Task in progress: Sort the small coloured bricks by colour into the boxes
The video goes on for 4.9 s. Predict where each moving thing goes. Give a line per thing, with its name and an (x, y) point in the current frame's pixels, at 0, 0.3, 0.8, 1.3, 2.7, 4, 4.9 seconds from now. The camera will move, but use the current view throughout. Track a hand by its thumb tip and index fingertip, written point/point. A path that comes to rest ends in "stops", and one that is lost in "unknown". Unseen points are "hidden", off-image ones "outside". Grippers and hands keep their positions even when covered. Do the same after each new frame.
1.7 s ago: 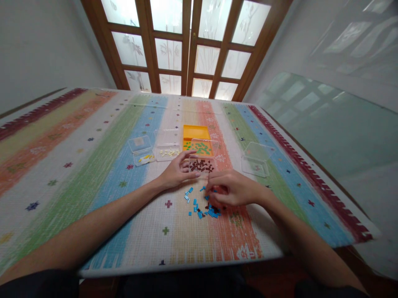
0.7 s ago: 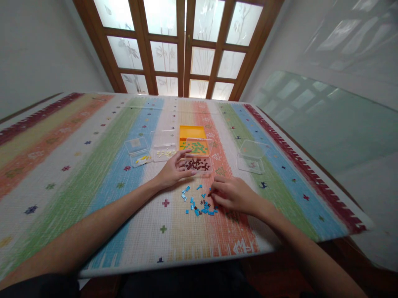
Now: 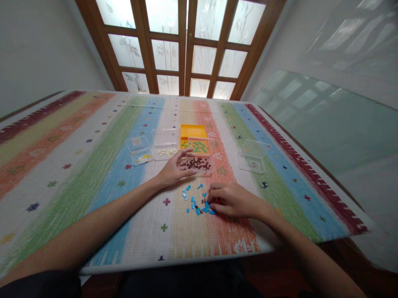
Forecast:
small brown brick: (208, 203) (211, 196) (211, 196) (210, 197) (199, 162) hidden hidden
right hand: (213, 205)/(209, 207) (217, 198)/(217, 200) (216, 197)/(213, 198) (214, 198)/(209, 199) (204, 166)/(198, 171) (219, 189)/(215, 194) (223, 203)/(218, 208)

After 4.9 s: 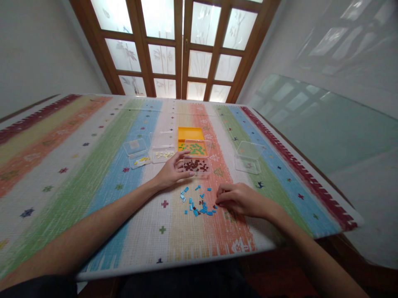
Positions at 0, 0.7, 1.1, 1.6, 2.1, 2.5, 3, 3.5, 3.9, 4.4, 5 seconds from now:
small brown brick: (218, 204) (203, 165) (200, 161) hidden hidden hidden hidden hidden hidden hidden hidden
right hand: (221, 204)/(216, 209) (206, 167)/(202, 170) (204, 165)/(197, 168) (203, 162)/(197, 163) (206, 162)/(199, 164) (206, 163)/(199, 164) (206, 165)/(196, 166) (204, 177)/(195, 181) (206, 201)/(201, 206) (210, 203)/(202, 209) (209, 205)/(205, 207)

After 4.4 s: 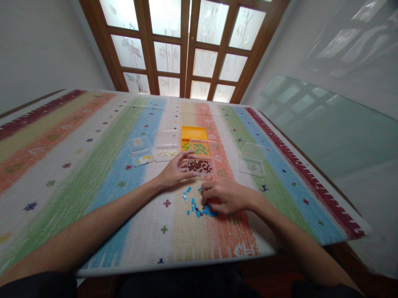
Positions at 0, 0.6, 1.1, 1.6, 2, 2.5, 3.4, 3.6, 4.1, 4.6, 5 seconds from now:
small brown brick: (203, 204) (204, 203) (201, 203) (199, 206) (200, 201) (196, 167) hidden hidden hidden hidden hidden
right hand: (212, 204)/(204, 210) (212, 206)/(207, 208) (206, 205)/(204, 208) (205, 206)/(206, 213) (205, 199)/(205, 204) (196, 173)/(196, 173) (210, 183)/(205, 185) (209, 172)/(203, 174) (203, 170)/(197, 173) (208, 201)/(204, 205) (207, 208)/(212, 215)

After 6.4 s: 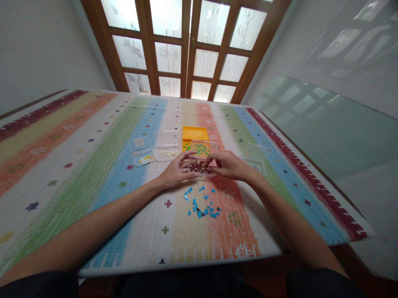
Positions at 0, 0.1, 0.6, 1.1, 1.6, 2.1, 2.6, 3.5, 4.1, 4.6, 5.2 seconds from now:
right hand: (210, 168)/(207, 168) (210, 169)/(206, 169) (211, 169)/(204, 172) (210, 164)/(206, 164) (210, 164)/(205, 165) (209, 165)/(203, 165) (208, 164)/(202, 165) (212, 167)/(208, 169) (222, 210)/(218, 212) (220, 208)/(216, 209) (223, 206)/(215, 207)

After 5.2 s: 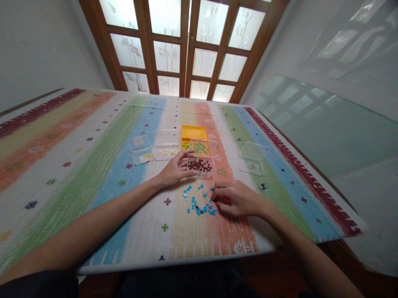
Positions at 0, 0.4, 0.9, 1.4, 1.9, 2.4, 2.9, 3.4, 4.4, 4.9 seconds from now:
small brown brick: (213, 200) (210, 194) (205, 162) (206, 162) hidden hidden hidden hidden hidden hidden
small dark brown brick: (197, 208) (197, 208) (197, 208) (197, 208) (197, 208) (196, 207) (199, 195) (199, 195) (204, 163) (205, 162)
right hand: (221, 204)/(214, 205) (217, 192)/(212, 195) (209, 165)/(206, 165) (210, 164)/(206, 166) (207, 190)/(204, 192) (196, 210)/(200, 210) (200, 195)/(203, 199) (203, 198)/(201, 199) (208, 165)/(205, 167) (209, 163)/(205, 164)

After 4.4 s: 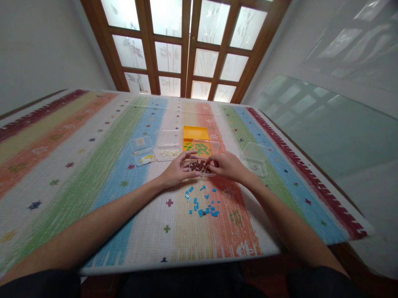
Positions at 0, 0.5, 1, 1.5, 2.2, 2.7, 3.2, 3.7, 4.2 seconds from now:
right hand: (210, 166)/(207, 168) (211, 164)/(207, 165) (209, 198)/(206, 200) (205, 217)/(205, 217) (219, 182)/(220, 186) (226, 176)/(228, 180) (228, 169)/(229, 170) (228, 168)/(227, 169) (225, 166)/(224, 169)

